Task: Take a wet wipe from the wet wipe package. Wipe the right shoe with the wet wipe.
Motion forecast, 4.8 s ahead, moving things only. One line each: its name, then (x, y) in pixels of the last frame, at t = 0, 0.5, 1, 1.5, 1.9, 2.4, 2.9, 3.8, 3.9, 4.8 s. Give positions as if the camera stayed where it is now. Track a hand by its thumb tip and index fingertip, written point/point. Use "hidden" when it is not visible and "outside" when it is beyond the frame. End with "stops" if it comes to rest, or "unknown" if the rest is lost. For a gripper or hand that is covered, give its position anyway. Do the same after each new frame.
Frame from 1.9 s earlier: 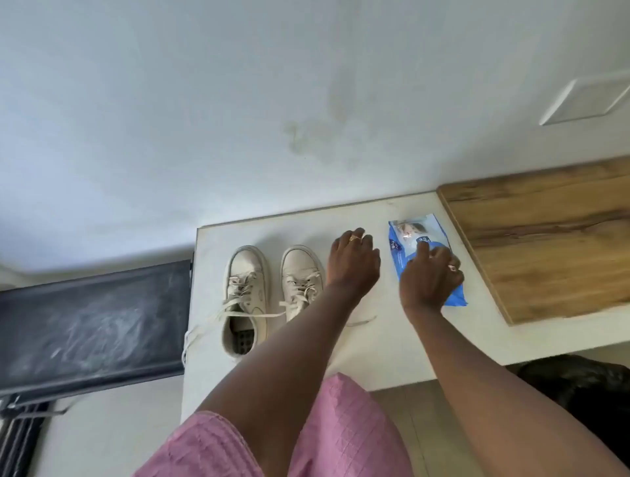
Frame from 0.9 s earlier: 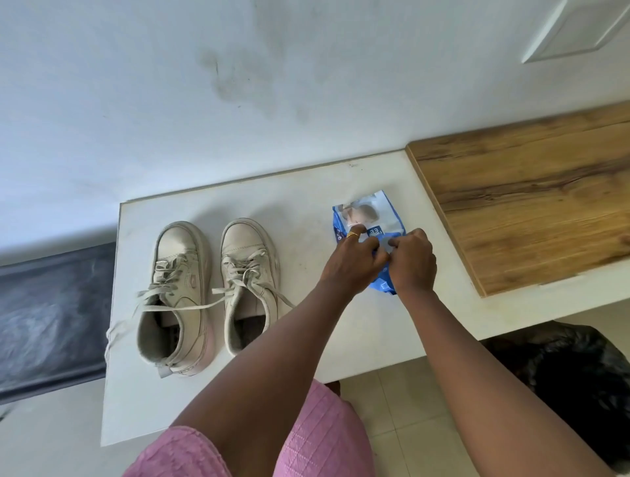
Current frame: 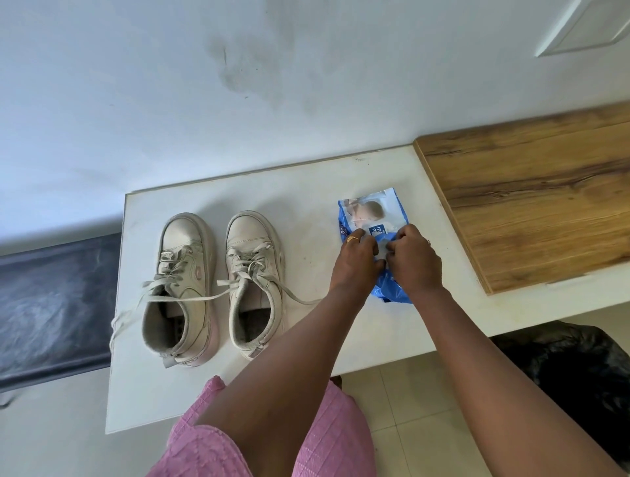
white wet wipe: (382, 250) (387, 250) (402, 233) (355, 254) (286, 278) (305, 315) (289, 280) (331, 273) (334, 260) (187, 320)
cream lace-up sneaker: (255, 282) (255, 282) (255, 282) (255, 282) (255, 282) (257, 286) (255, 273) (290, 262) (289, 267) (220, 231)
left hand: (383, 255)/(374, 247) (389, 255)/(376, 245) (379, 238)/(380, 232) (339, 237)/(345, 233) (256, 247)/(264, 242) (254, 301)/(254, 294) (260, 277)/(264, 272) (290, 267)/(284, 272) (281, 262)/(280, 273) (141, 279)/(214, 297)
right hand: (388, 243)/(396, 238) (398, 240)/(395, 240) (411, 226)/(412, 220) (367, 268)/(366, 243) (297, 265)/(298, 273) (310, 287)/(306, 293) (279, 264)/(275, 270) (333, 272)/(342, 256) (340, 260)/(344, 243) (214, 352)/(184, 321)

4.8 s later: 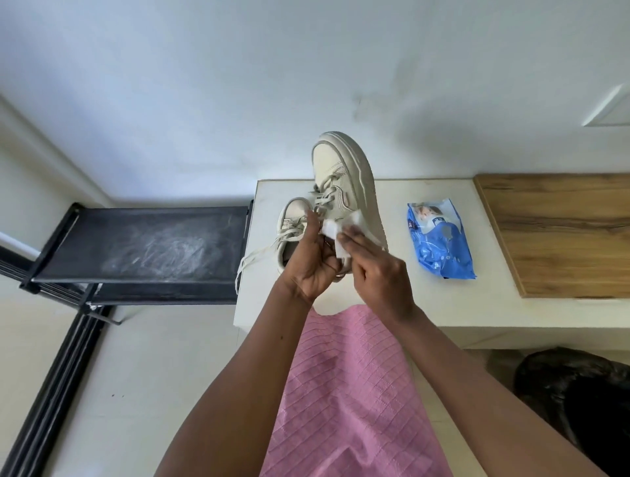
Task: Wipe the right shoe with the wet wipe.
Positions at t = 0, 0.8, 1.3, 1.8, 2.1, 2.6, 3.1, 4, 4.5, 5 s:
white wet wipe: (344, 231) (324, 236) (321, 260) (320, 265) (333, 224) (329, 224) (308, 247) (301, 260) (329, 230) (334, 217)
cream lace-up sneaker: (345, 202) (338, 239) (338, 237) (343, 237) (346, 232) (338, 236) (327, 240) (321, 233) (330, 241) (329, 253)
left hand: (314, 211)/(356, 224) (298, 235)/(337, 240) (294, 232)/(341, 242) (296, 238)/(341, 249) (299, 237)/(342, 243) (291, 241)/(333, 243) (277, 243)/(319, 246) (272, 231)/(326, 249) (276, 236)/(333, 244) (282, 246)/(334, 252)
right hand: (355, 249)/(339, 233) (340, 240)/(324, 229) (340, 266)/(321, 254) (331, 266)/(315, 257) (339, 231)/(325, 225) (335, 232)/(323, 225) (316, 244)/(304, 236) (308, 265)/(294, 254) (326, 244)/(320, 235) (342, 228)/(327, 217)

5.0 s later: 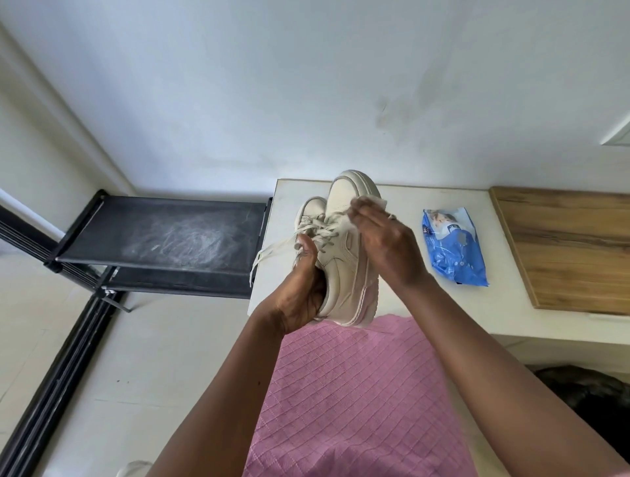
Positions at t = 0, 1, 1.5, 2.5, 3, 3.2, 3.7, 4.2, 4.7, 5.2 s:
white wet wipe: (357, 210) (349, 187) (345, 240) (318, 257) (307, 274) (322, 245) (324, 278) (311, 278) (305, 288) (304, 284)
cream lace-up sneaker: (348, 248) (345, 253) (335, 249) (324, 244) (330, 247) (336, 253) (329, 259) (327, 251) stops
left hand: (309, 232)/(355, 244) (333, 264)/(351, 268) (322, 258)/(343, 257) (305, 251)/(336, 250) (284, 227)/(338, 253) (289, 236)/(344, 246) (280, 241)/(342, 253) (275, 237)/(338, 257) (270, 238)/(340, 264) (273, 241)/(336, 263)
right hand: (365, 222)/(351, 211) (373, 202)/(356, 182) (357, 255)/(348, 241) (333, 272)/(321, 257) (316, 283)/(304, 274) (329, 248)/(321, 247) (336, 276)/(325, 273) (329, 286)/(313, 274) (322, 299)/(305, 285) (321, 282)/(303, 281)

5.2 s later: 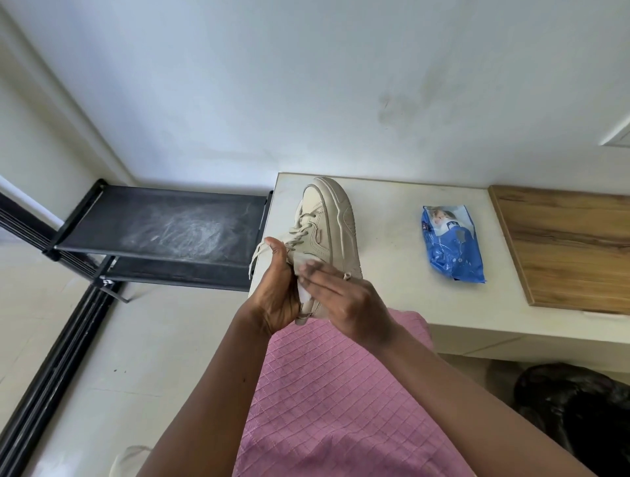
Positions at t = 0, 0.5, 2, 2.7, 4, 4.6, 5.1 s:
white wet wipe: (304, 274) (310, 257) (347, 216) (347, 200) (343, 225) (332, 176) (335, 224)
cream lace-up sneaker: (325, 246) (334, 243) (335, 245) (331, 242) (321, 248) (315, 248) (312, 249)
left hand: (275, 232)/(336, 255) (289, 233)/(341, 250) (333, 265)/(344, 260) (320, 257)/(333, 254) (322, 259)/(323, 265) (302, 265)/(310, 259) (304, 264)/(315, 261)
right hand: (322, 273)/(304, 272) (321, 257)/(308, 254) (359, 240)/(346, 217) (357, 212)/(346, 197) (352, 248)/(343, 227) (340, 182)/(333, 172) (347, 243)/(337, 228)

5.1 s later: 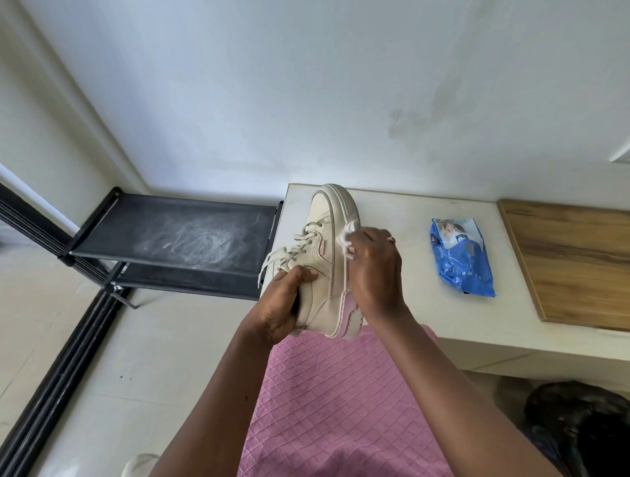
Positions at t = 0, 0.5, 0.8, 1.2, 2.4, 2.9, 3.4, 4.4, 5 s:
white wet wipe: (348, 236) (345, 218) (342, 256) (349, 217) (364, 216) (362, 218) (363, 180) (342, 210) (308, 280)
cream lace-up sneaker: (325, 261) (326, 256) (322, 257) (333, 265) (333, 248) (334, 258) (335, 249) (323, 256) (316, 234)
left hand: (317, 275)/(328, 272) (313, 265)/(327, 262) (314, 268)/(328, 265) (322, 275)/(333, 272) (332, 285)/(323, 296) (327, 280)/(324, 278) (324, 266)/(319, 262) (309, 270)/(317, 262) (276, 223)/(328, 235)
right hand: (359, 255)/(350, 240) (356, 227)/(343, 219) (353, 266)/(343, 256) (363, 220)/(350, 215) (367, 229)/(362, 219) (374, 218)/(359, 216) (373, 181)/(359, 172) (356, 214)/(338, 201) (320, 286)/(306, 280)

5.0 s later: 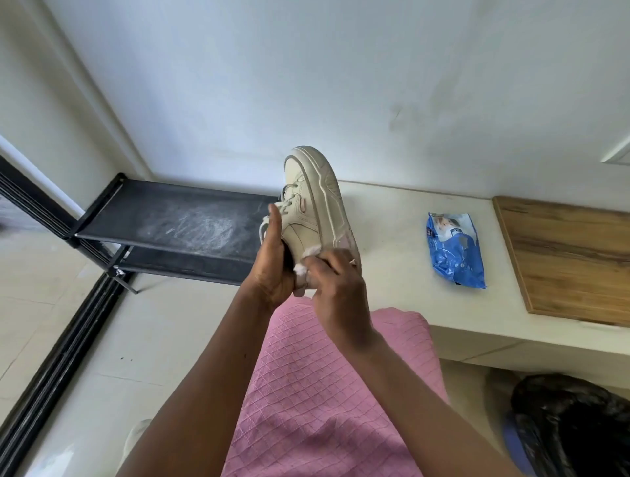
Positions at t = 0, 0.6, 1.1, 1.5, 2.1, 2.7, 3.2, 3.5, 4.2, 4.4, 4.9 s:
white wet wipe: (307, 260) (316, 260) (317, 270) (329, 236) (307, 278) (328, 258) (335, 186) (331, 241) (333, 254) (331, 221) (323, 277)
cream lace-up sneaker: (316, 218) (316, 237) (317, 226) (316, 234) (313, 236) (314, 233) (317, 235) (303, 236) (299, 234) (309, 243) (284, 230)
left hand: (279, 206)/(327, 220) (280, 220)/(336, 231) (274, 208)/(334, 224) (300, 219)/(341, 230) (288, 216)/(338, 233) (301, 225)/(344, 235) (306, 229)/(337, 240) (293, 227)/(331, 236) (292, 227)/(332, 243) (305, 235)/(340, 250) (257, 216)/(295, 218)
right hand: (318, 265)/(305, 259) (323, 258)/(314, 256) (328, 267)/(318, 263) (332, 242)/(326, 237) (320, 270)/(310, 270) (348, 268)/(336, 250) (346, 185)/(342, 180) (333, 251)/(331, 243) (339, 263)/(340, 252) (346, 230)/(339, 221) (343, 286)/(326, 273)

